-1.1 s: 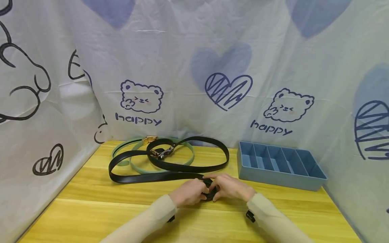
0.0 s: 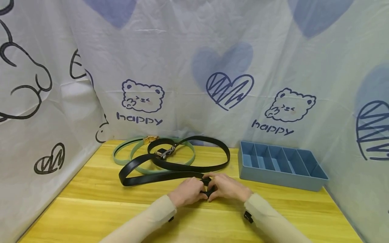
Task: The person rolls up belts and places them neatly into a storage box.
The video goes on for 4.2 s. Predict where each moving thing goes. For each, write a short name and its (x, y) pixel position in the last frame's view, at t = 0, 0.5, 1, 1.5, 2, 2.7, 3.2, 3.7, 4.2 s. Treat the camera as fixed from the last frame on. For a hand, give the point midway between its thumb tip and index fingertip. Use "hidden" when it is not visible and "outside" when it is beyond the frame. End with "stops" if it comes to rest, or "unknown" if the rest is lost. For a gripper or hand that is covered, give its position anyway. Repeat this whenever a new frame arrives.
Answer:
black belt with gold buckle: (164, 176) (168, 176) (190, 175) (174, 174) (174, 175) (188, 178) (188, 178) (187, 175) (187, 173)
left hand: (204, 193) (203, 194) (187, 169) (155, 150) (147, 131) (141, 147) (144, 160) (129, 171) (130, 176)
right hand: (206, 192) (206, 193) (205, 193) (205, 193) (206, 191) (226, 190) stops

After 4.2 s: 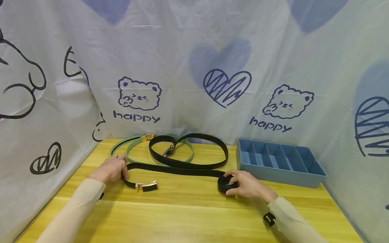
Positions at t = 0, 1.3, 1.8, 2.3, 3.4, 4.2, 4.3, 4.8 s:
left hand: (127, 175) (141, 201) (105, 183) (121, 172) (207, 192) (205, 194) stops
right hand: (225, 188) (223, 192) (223, 192) (222, 192) (209, 194) (210, 190) stops

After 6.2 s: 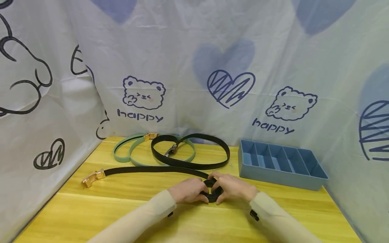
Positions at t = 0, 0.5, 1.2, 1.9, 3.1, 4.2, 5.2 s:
black belt with gold buckle: (193, 171) (197, 172) (199, 172) (199, 172) (201, 172) (202, 173) (208, 179)

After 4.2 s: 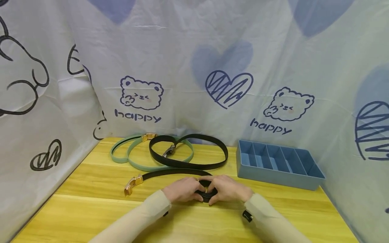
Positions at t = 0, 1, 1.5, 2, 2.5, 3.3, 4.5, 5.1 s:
black belt with gold buckle: (201, 173) (206, 180) (206, 181) stops

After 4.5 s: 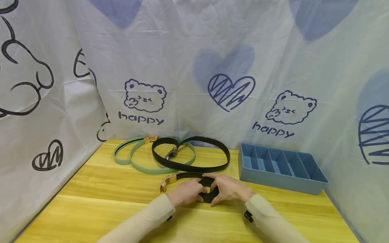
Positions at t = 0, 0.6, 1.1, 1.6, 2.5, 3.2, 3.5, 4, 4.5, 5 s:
black belt with gold buckle: (206, 184) (205, 183) (206, 183) (206, 185) (204, 189) (203, 189) (202, 189) (202, 186) (198, 173) (196, 173)
left hand: (203, 195) (204, 194) (205, 194) (203, 193) (188, 172) (185, 182) (186, 185) (191, 180) (198, 169) (192, 166)
right hand: (207, 196) (205, 195) (206, 194) (206, 194) (200, 190) (199, 186) (198, 185) (198, 181) (196, 170) (192, 169)

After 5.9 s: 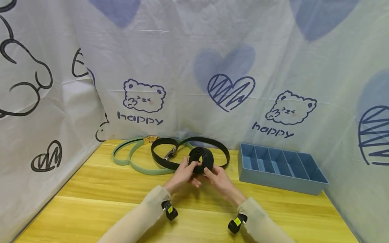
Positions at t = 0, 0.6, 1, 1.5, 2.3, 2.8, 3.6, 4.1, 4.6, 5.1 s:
black belt with gold buckle: (201, 160) (209, 158) (219, 158) (245, 149) (250, 148) (247, 153) (248, 157) (248, 155) (248, 153) (250, 149)
left hand: (197, 160) (200, 158) (204, 162) (220, 171) (238, 168) (241, 171) (240, 173) (241, 173) (238, 173) (206, 167)
right hand: (200, 164) (206, 164) (218, 160) (241, 152) (248, 145) (241, 149) (244, 150) (243, 147) (244, 145) (224, 152)

